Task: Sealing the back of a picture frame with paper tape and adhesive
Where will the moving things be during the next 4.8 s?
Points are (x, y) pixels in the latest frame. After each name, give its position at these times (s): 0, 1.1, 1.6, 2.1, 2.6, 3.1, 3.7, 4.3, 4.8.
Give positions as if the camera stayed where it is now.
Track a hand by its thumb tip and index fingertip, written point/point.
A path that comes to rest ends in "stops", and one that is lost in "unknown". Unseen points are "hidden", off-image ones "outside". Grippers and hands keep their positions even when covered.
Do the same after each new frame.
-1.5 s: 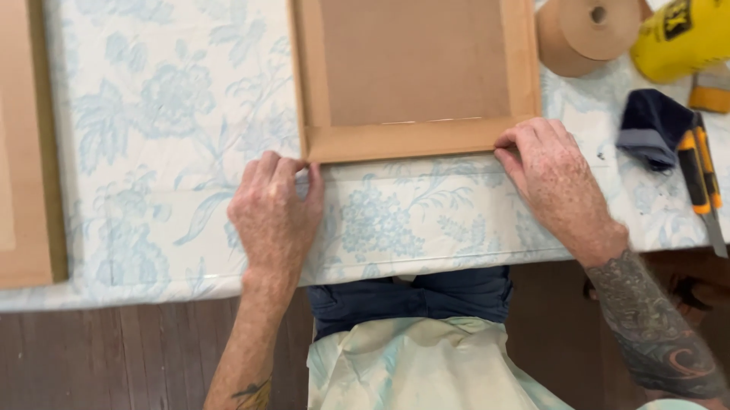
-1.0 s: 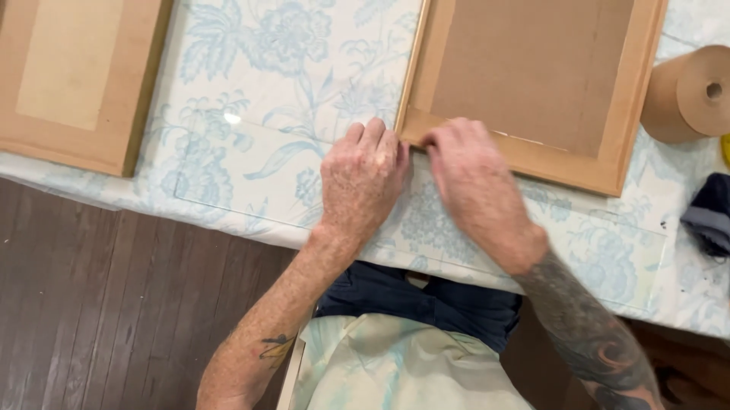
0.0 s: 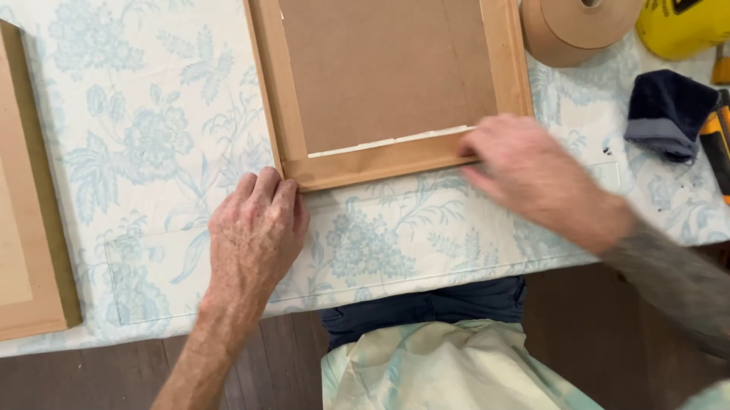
dark navy cloth: (668, 114) (668, 114) (668, 114) (668, 114) (669, 102) (412, 135) (292, 147) (283, 136) (272, 87)
left hand: (291, 194)/(288, 199) (269, 190)/(257, 180) (286, 195)/(282, 193) (283, 188)/(275, 198) (319, 206)/(309, 178) (349, 228)/(306, 187) (352, 228)/(293, 191) (356, 229)/(298, 192) (360, 237)/(293, 191)
right hand: (464, 176)/(465, 158) (312, 200)/(305, 186) (379, 194)/(374, 172) (510, 159)/(522, 156) (644, 103)/(681, 65) (427, 157)/(399, 157) (277, 176)/(261, 177) (269, 165)/(250, 169) (266, 118)/(250, 120)

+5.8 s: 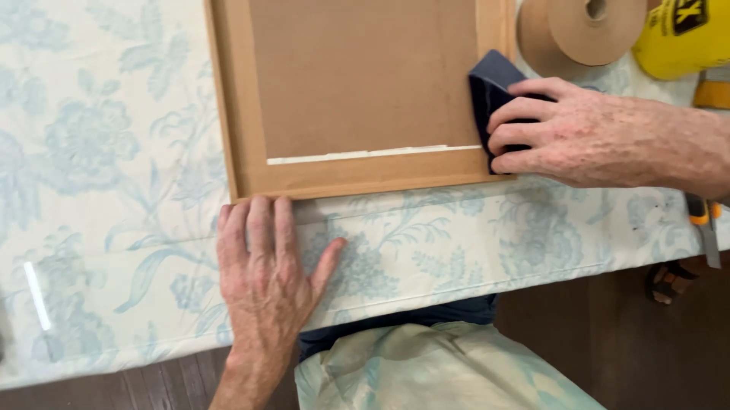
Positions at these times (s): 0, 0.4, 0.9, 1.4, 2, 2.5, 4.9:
dark navy cloth: (502, 108) (498, 98) (545, 109) (536, 121) (518, 99) (514, 88) (271, 176)
left hand: (344, 238)/(282, 199) (344, 240)/(284, 200) (326, 234)/(280, 198) (329, 229)/(289, 199) (465, 241)/(444, 177) (470, 244)/(446, 179) unknown
right hand: (527, 154)/(499, 161) (553, 159)/(498, 155) (571, 158)/(515, 154) (551, 153)/(507, 154) (540, 148)/(496, 145) (516, 145)/(488, 141) (265, 211)/(269, 205)

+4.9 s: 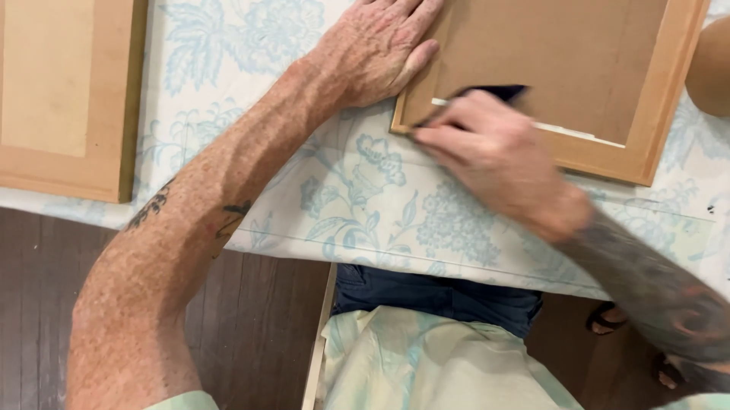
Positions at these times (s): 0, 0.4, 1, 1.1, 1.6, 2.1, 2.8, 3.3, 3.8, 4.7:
dark navy cloth: (479, 105) (461, 105) (492, 106) (458, 76) (440, 45) (470, 40) (509, 73) (702, 120) outside (707, 148)
right hand: (428, 144)/(433, 139) (406, 135)/(415, 135) (459, 145)/(447, 132) (443, 127)/(428, 122) (416, 98)/(407, 99) (421, 111)/(409, 101) (474, 139)/(448, 135) (659, 179)/(639, 167) (664, 169)/(644, 172) (603, 179)/(601, 181)

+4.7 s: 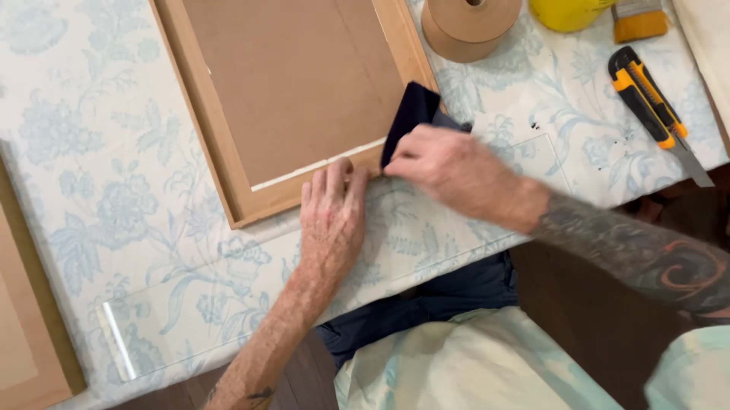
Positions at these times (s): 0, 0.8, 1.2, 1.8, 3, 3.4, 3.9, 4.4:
large wooden picture frame with brown backing: (294, 71) (294, 71) (229, 52) (267, 53) (281, 76) (290, 78) stops
dark navy cloth: (416, 123) (555, 101) stops
left hand: (354, 181)/(363, 173) (359, 192)/(356, 186) (242, 174)/(246, 174) outside (164, 84)/(146, 61) (173, 94)/(153, 58) (195, 25)/(160, 14) outside
right hand: (407, 168)/(406, 171) outside outside (292, 110)/(312, 77) (222, 40)/(182, 17) outside outside (541, 59)/(514, 34)

